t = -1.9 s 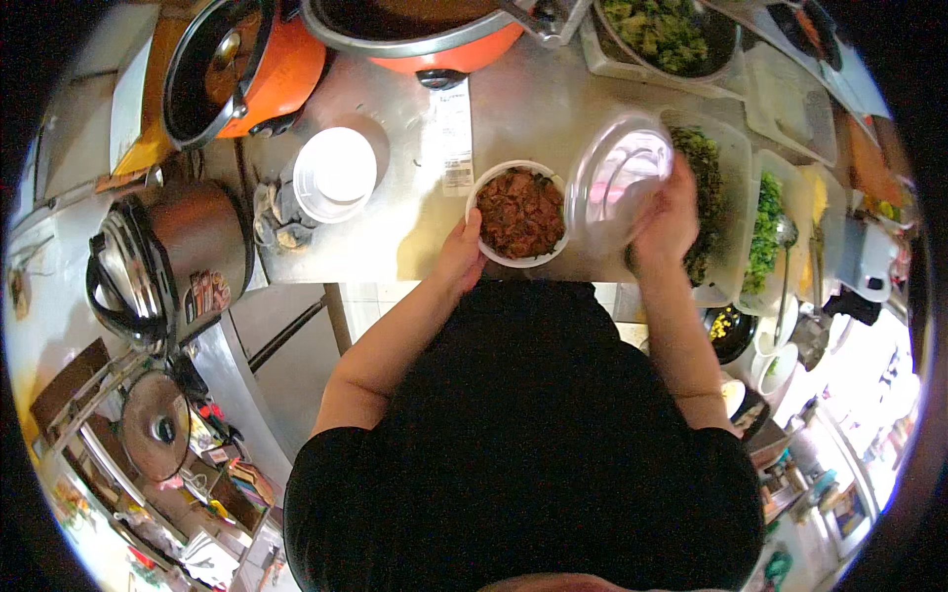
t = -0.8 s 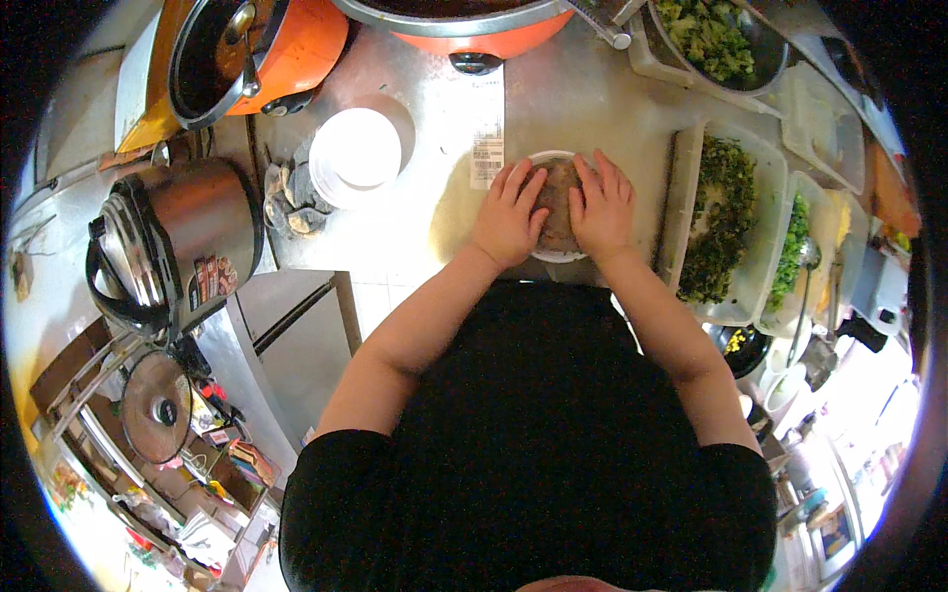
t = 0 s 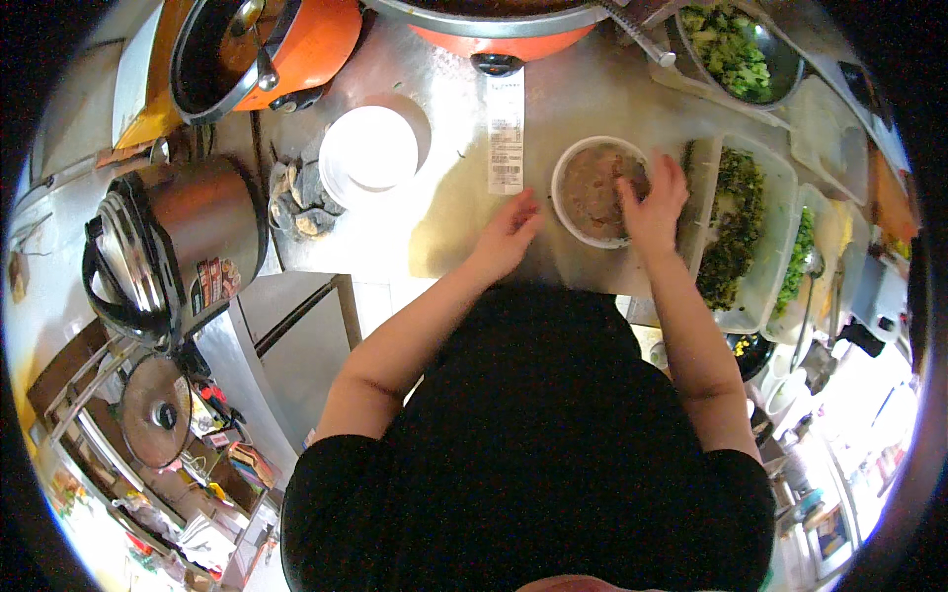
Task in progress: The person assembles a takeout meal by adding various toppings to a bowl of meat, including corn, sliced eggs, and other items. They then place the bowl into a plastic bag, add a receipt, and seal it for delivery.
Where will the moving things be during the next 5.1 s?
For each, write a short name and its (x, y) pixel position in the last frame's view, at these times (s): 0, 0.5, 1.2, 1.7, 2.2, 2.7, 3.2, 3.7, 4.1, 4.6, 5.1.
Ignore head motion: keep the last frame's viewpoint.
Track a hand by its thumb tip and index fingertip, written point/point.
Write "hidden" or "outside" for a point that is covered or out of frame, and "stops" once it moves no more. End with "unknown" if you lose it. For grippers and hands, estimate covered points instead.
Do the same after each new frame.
white takeout bowl of meat: (604, 192) (545, 270) (594, 289) (616, 277) (602, 291) (603, 288) (596, 278) (590, 272) (595, 275) (598, 282) (563, 264)
clear round plastic lid: (604, 191) (547, 272) (594, 293) (617, 280) (601, 296) (603, 292) (595, 283) (588, 279) (592, 281) (602, 281) (567, 260)
left hand: (538, 223)/(531, 193) (522, 195)/(559, 218) (583, 227)/(601, 237) (610, 248)/(620, 239) (606, 256)/(615, 241) (601, 253)/(614, 237) (598, 248)/(610, 228) (589, 254)/(605, 231) (592, 234)/(604, 224) (600, 224)/(618, 225) (506, 185)/(562, 201)
right hand: (625, 179)/(648, 151) (575, 238)/(589, 234) (546, 257)/(575, 231) (533, 321)/(537, 284) (562, 269)/(595, 242) (566, 265)/(596, 244) (574, 249)/(589, 226) (568, 266)/(586, 243) (575, 244)/(590, 225) (605, 240)/(635, 234) (621, 300)/(629, 298)

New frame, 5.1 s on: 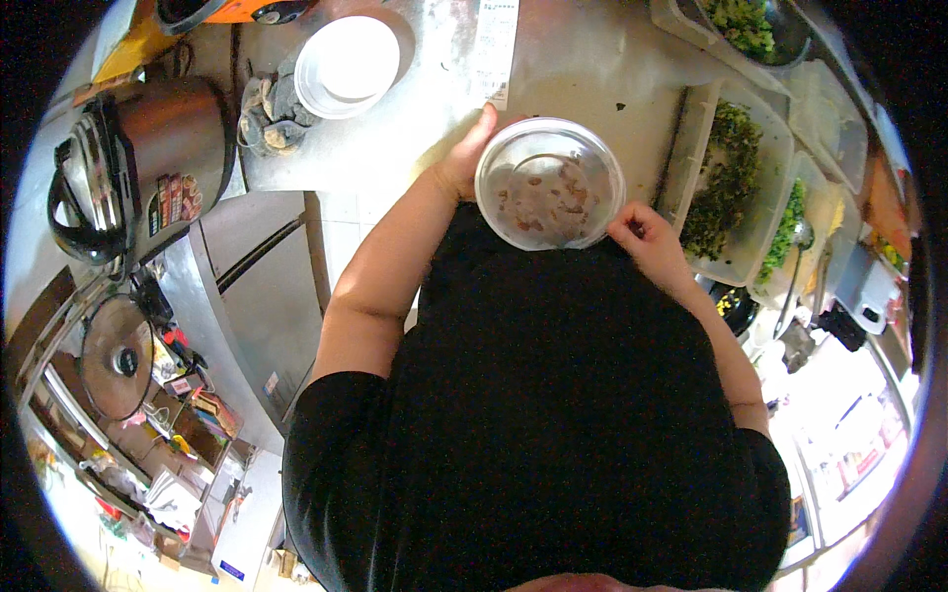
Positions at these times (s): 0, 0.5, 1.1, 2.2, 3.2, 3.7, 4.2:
white takeout bowl of meat: (545, 186) (511, 146) (451, 161) (656, 288) (653, 300) (680, 325) (665, 282)
clear round plastic lid: (550, 184) (511, 216) (597, 175) (634, 94) stops
handful of corn kernels: hidden hidden hidden (716, 290) (696, 312) (698, 316) (688, 262)
left hand: (489, 100)/(547, 124) (453, 118)/(499, 115) (385, 136)/(426, 132) (663, 260)/(655, 257) (661, 266)/(651, 266) (681, 294)/(680, 288) (636, 248)/(642, 238)
right hand: (606, 228)/(614, 229) (592, 257)/(609, 248) (598, 178)/(609, 165) (718, 301)/(725, 287) (701, 319)/(703, 304) (722, 346)/(727, 342) (746, 333)/(746, 330)

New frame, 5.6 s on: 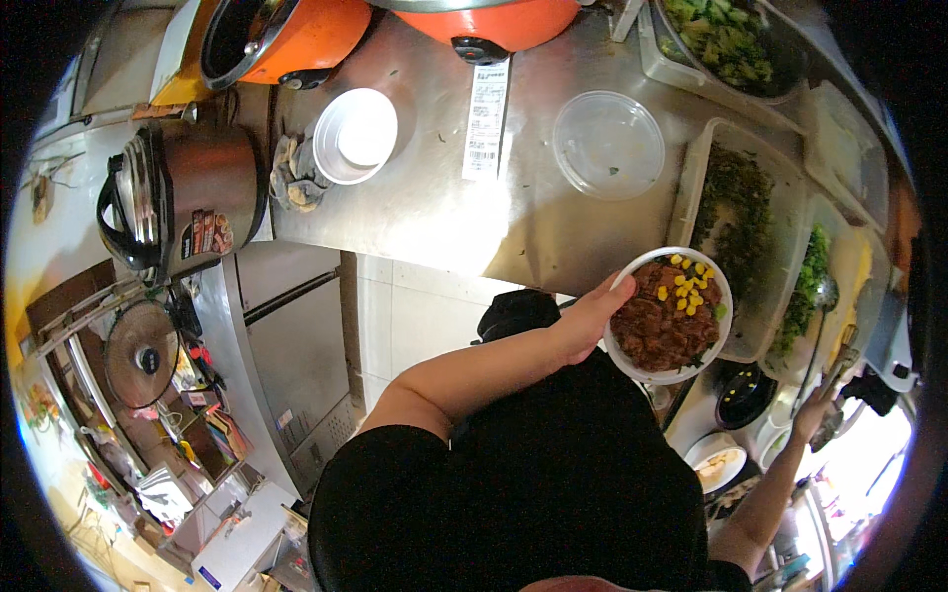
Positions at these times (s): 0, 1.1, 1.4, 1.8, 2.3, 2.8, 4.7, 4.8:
white takeout bowl of meat: (667, 314) (660, 337) (671, 321) (671, 296) (693, 309) (712, 307) (442, 136) (443, 138)
metal tongs: (835, 373) (701, 590) (618, 570) (634, 526) (641, 555) (718, 476) (700, 233) (700, 234)
handful of corn kernels: (687, 286) (692, 299) (710, 291) (715, 269) (734, 285) (746, 276) (437, 100) (438, 101)
fried egg: hidden (678, 577) (678, 577) (670, 542) (690, 581) (842, 473) (417, 105) (418, 106)
left hand: (627, 277)/(642, 273) (656, 276)/(670, 284) (685, 247)/(687, 271) (692, 216)/(687, 239) (714, 239)/(710, 257) (704, 218)/(712, 258) (388, 119)/(419, 127) (388, 120)/(419, 127)
right hand: (821, 389)/(837, 385) (662, 591)/outside (586, 570)/(587, 569) (601, 522)/(604, 524) (594, 544)/(609, 554) (647, 504)/(688, 510) (674, 319)/(672, 282) (673, 319)/(672, 282)

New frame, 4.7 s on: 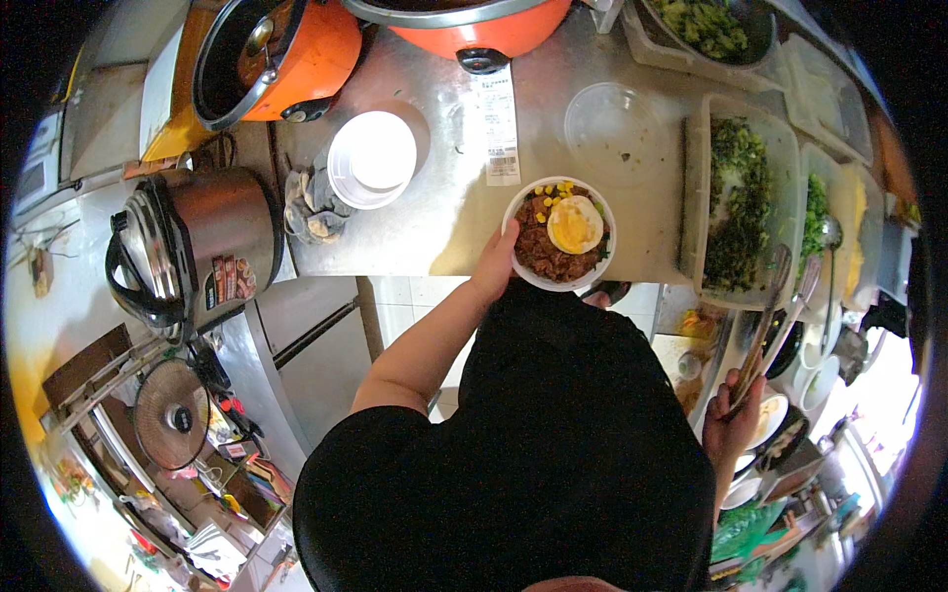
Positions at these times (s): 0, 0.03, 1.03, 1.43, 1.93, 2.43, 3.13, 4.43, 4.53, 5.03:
white takeout bowl of meat: (558, 234) (558, 234) (561, 224) (625, 219) (644, 221) (674, 216) (700, 223) (702, 206) (706, 211) (716, 229)
metal tongs: (773, 326) (773, 326) (797, 465) (716, 378) (711, 361) (719, 387) (698, 333) (725, 396) (726, 400) (714, 356)
handful of corn kernels: (550, 197) (549, 197) (566, 165) (639, 165) (668, 174) (693, 176) (719, 188) (718, 163) (721, 168) (733, 190)
fried egg: (575, 225) (575, 226) (582, 225) (649, 224) (669, 230) (702, 228) (743, 232) (747, 212) (751, 217) (761, 240)
large pale round slice: hidden hidden hidden hidden hidden (738, 315) (699, 245) (700, 229) (706, 233) (713, 254)
left hand: (509, 218)/(526, 219) (509, 218)/(525, 219) (507, 183)/(551, 178) (584, 148)/(615, 165) (617, 152)/(635, 169) (655, 153)/(668, 172) (674, 161)/(687, 192) (668, 139)/(687, 167) (673, 143)/(691, 171) (688, 161)/(702, 189)
right hand: (762, 378)/(755, 352) (761, 378)/(754, 353) (751, 481)/(769, 475) (688, 421)/(714, 412) (680, 407)/(704, 393) (689, 440)/(713, 424) (676, 405)/(714, 380) (686, 441)/(710, 436) (687, 444)/(714, 440) (675, 418)/(709, 407)

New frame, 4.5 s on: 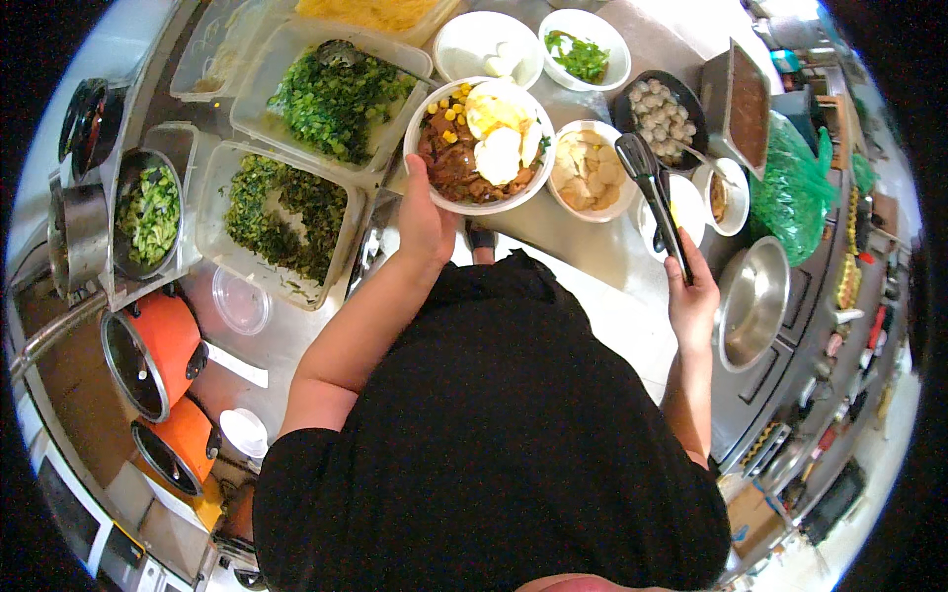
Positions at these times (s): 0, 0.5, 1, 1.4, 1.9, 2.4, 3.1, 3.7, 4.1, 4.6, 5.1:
metal tongs: (653, 203) (605, 201) (608, 199) (586, 203) (572, 201) (567, 211) (559, 208) (559, 200) (580, 212) (606, 196) (558, 167)
handful of corn kernels: (450, 111) (473, 112) (460, 109) (462, 108) (457, 106) (452, 104) (457, 100) (462, 104) (454, 104) (450, 102) (469, 106)
fried egg: (501, 111) (523, 114) (511, 110) (511, 110) (507, 107) (503, 104) (505, 105) (510, 109) (502, 109) (498, 109) (524, 122)
large pale round slice: (498, 155) (518, 160) (509, 156) (504, 162) (498, 159) (492, 157) (483, 152) (488, 153) (491, 165) (493, 164) (505, 179)
pale round slice: hidden hidden (547, 144) (544, 141) (542, 138) (540, 135) (542, 134) (546, 141) (542, 138) (529, 149) (521, 161)
pale round slice: hidden hidden hidden hidden hidden hidden hidden hidden hidden (537, 133) (475, 133)
left hand: (407, 154)/(443, 136) (427, 150)/(462, 135) (416, 151)/(454, 135) (419, 147)/(456, 133) unknown
right hand: (668, 260)/(682, 232) (634, 264)/(645, 229) (636, 262)/(647, 227) (625, 260)/(628, 220) (616, 260)/(621, 216) (615, 273)/(618, 228) (622, 262)/(614, 230) (614, 261)/(613, 222) (622, 267)/(624, 224) (651, 254)/(652, 217) (615, 233)/(617, 186)

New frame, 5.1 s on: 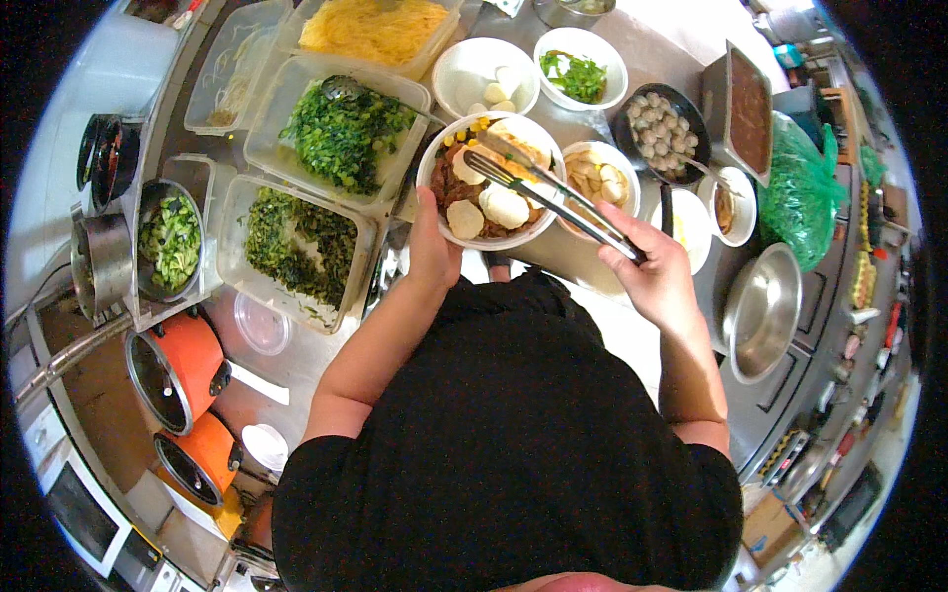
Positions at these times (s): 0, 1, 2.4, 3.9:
white takeout bowl of meat: (490, 181) (459, 203) (469, 201) (460, 214)
metal tongs: (551, 194) (516, 92) (505, 158) (503, 132)
handful of corn kernels: (465, 136) (438, 161) hidden hidden
fried egg: (520, 148) (480, 178) (495, 181) (486, 190)
large pale round slice: (504, 206) (471, 228) (484, 226) (472, 243)
pale round slice: (465, 219) (435, 241) (447, 241) (436, 261)
pale round slice: (520, 186) (507, 209) (519, 209) (511, 224)
pale round slice: (470, 166) (440, 191) (461, 197) (447, 208)
small peeled boiled egg: hidden (500, 110) (440, 213) (426, 232)
small peeled boiled egg: hidden hidden (433, 163) (416, 194)
small peeled boiled egg: hidden (464, 94) (464, 94) (420, 165)
left hand: (417, 185)/(451, 165) (395, 208)/(424, 191) (399, 209)/(431, 199) (386, 227)/(419, 208)
right hand: (609, 256)/(610, 210) (546, 106)/(542, 91) (571, 174)/(549, 133) (577, 154)/(551, 125)

